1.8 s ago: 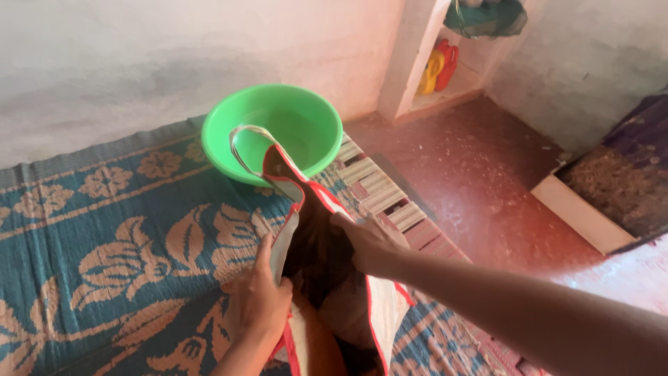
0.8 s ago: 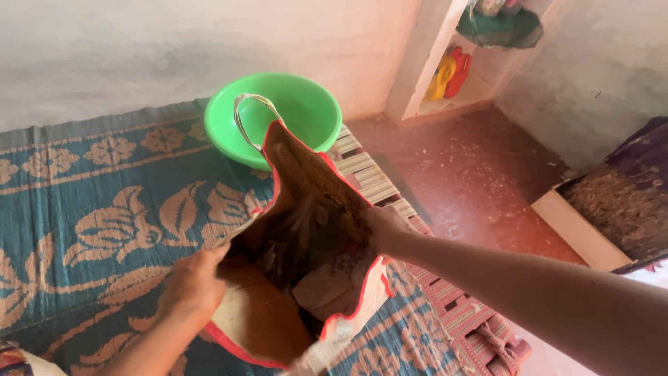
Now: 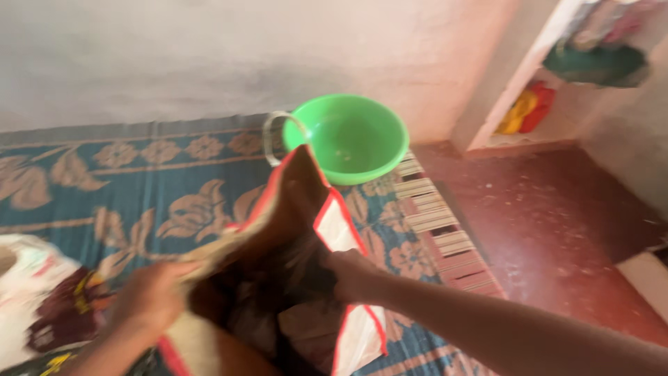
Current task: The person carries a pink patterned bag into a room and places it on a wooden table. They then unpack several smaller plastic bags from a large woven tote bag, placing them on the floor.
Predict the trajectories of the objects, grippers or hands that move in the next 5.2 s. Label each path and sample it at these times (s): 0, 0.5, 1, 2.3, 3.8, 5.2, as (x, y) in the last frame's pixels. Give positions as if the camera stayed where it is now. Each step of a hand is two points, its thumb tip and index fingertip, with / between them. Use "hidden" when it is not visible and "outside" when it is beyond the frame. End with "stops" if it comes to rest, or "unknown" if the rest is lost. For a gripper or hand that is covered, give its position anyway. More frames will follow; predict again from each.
large woven tote bag with red trim: (282, 277) (296, 306) (295, 307) (278, 312) (296, 355) (511, 180)
left hand: (174, 294)/(203, 261) (225, 297)/(242, 268) (229, 273)/(236, 257) outside outside (448, 146)/(453, 139)
right hand: (342, 287)/(326, 268) (276, 281)/(248, 253) (241, 276)/(216, 248) (354, 338)/(340, 342) (350, 309)/(349, 319) (545, 154)/(542, 156)

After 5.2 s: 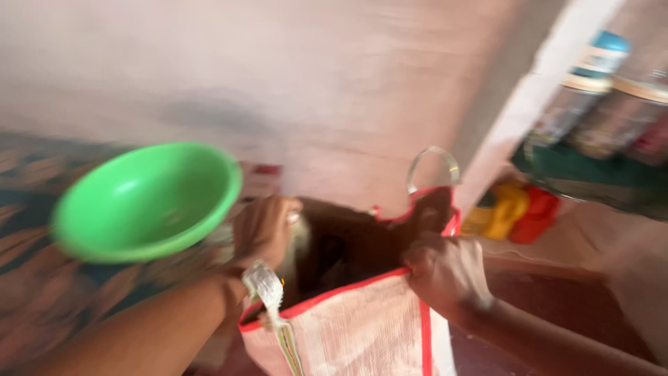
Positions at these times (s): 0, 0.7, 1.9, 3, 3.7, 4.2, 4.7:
large woven tote bag with red trim: (355, 292) (337, 306) (341, 274) (334, 273) (340, 275) (339, 266) (339, 257)
left hand: (289, 215)/(295, 207) (299, 286)/(300, 274) (325, 274)/(335, 247) (293, 278)/(305, 247) (302, 285)/(318, 246) (305, 280)/(317, 238) (303, 268)/(322, 224)
right hand: (418, 266)/(414, 269) (384, 346)/(378, 341) (333, 332)/(333, 322) (338, 312)/(342, 307) (311, 330)/(297, 285) (307, 332)/(293, 288) (306, 261)/(313, 216)

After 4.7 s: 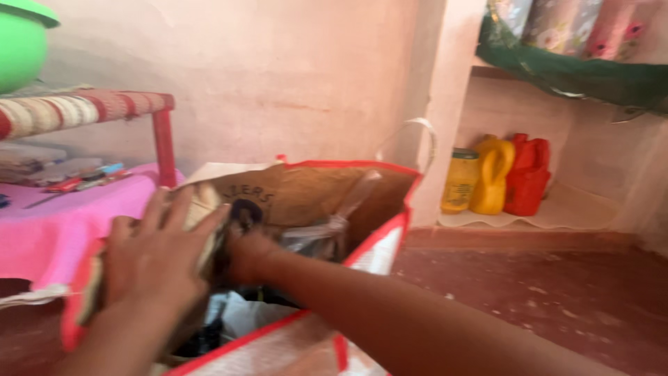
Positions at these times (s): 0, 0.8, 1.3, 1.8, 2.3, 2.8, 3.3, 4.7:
large woven tote bag with red trim: (271, 266) (273, 268) (232, 260) (232, 260) (232, 260) (263, 261) (270, 251) (259, 257)
small tied white-grey bag: (234, 286) (233, 306) (311, 155) (401, 249) (443, 279) (410, 368) (405, 331) (402, 289)
left hand: (201, 282)/(225, 199) (198, 291)/(225, 216) (252, 175)/(264, 174) (360, 217)/(353, 235) (412, 275)/(355, 256) (321, 327)/(313, 253) (384, 326)/(393, 271) (215, 286)/(226, 231)
right hand: (220, 287)/(227, 219) (247, 275)/(252, 269) (360, 116)/(346, 119) (411, 219)/(395, 233) (437, 280)/(433, 268) (394, 375)/(402, 344) (405, 347)/(419, 297) (270, 277)/(237, 242)

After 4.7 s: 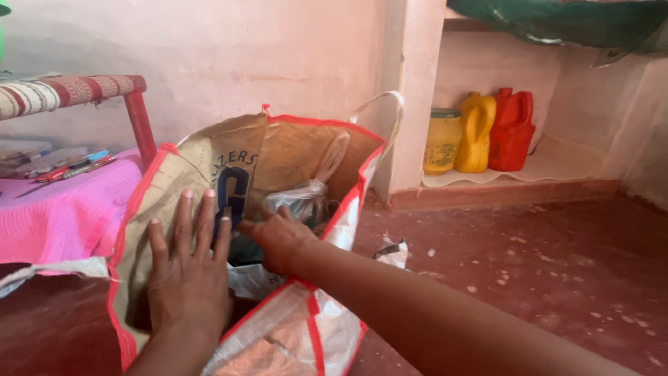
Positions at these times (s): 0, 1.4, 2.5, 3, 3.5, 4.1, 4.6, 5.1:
large woven tote bag with red trim: (256, 240) (247, 251) (322, 221) (322, 221) (322, 221) (322, 221) (322, 221) (211, 234)
clear plastic bag of teal packets: (292, 214) (288, 235) (280, 115) (552, 59) (484, 264) (440, 292) (456, 286) (456, 286)
left hand: (215, 271)/(221, 216) (299, 300)/(244, 212) outside outside (430, 202)/(410, 214) (452, 264)/(413, 244) (439, 82)/(442, 51) (205, 190)/(190, 147)
right hand: (271, 258)/(235, 226) (314, 205)/(312, 189) (355, 92)/(306, 106) (542, 74)/(513, 61) (498, 243)/(508, 245) (449, 328)/(444, 273) (487, 121)/(491, 73) (230, 275)/(211, 210)

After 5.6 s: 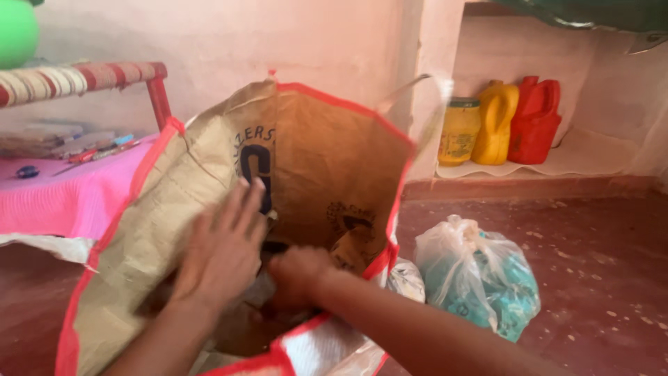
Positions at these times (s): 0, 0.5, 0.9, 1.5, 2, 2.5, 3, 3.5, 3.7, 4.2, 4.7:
large woven tote bag with red trim: (250, 230) (267, 239) (264, 239) (265, 242) (255, 246) (250, 228) (267, 243) (263, 252) (252, 261) (239, 232) (323, 208)
bunch of pink and black plastic bags: hidden hidden (285, 263) (285, 263) (285, 263) (285, 263) (272, 270) (262, 275) (260, 259) (270, 205) (322, 93)
left hand: (249, 257)/(250, 212) (245, 276)/(247, 255) (252, 285)/(249, 256) (233, 273)/(240, 247) (238, 275)/(242, 228) (207, 195)/(203, 120) (241, 230)/(232, 168) (231, 236)/(238, 177) (223, 239)/(230, 192) (229, 194)/(221, 164) (247, 119)/(302, 117)
right hand: (259, 323)/(285, 286) (291, 280)/(278, 262) (288, 329)/(290, 302) (273, 327)/(263, 279) (284, 298)/(274, 288) (251, 235)/(259, 210) (243, 275)/(237, 253) (272, 282)/(281, 273) (274, 261)/(283, 246) (271, 136)/(270, 135) outside

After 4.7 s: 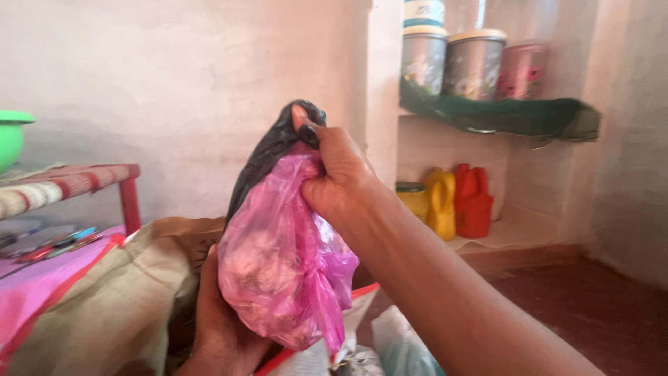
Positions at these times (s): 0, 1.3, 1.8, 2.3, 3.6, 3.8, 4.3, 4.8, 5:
large woven tote bag with red trim: (162, 303) (162, 303) (162, 303) (162, 303) (162, 303) (162, 303) (201, 309) (220, 328) (215, 326)
bunch of pink and black plastic bags: (282, 240) (499, 316) outside outside outside stops
left hand: (214, 243)/(266, 233) (429, 305)/(436, 298) (432, 332)/(423, 342) (436, 328)/(433, 330) (420, 146)/(418, 145) (365, 91)/(356, 100) (169, 335)/(163, 274) (235, 346)/(240, 296) outside/(231, 347)
right hand: (301, 116)/(303, 122) (475, 215)/(476, 217) (482, 298)/(481, 298) (471, 320)/(467, 319) (456, 212)/(447, 200) (422, 157)/(417, 142) (246, 333)/(223, 312) outside outside

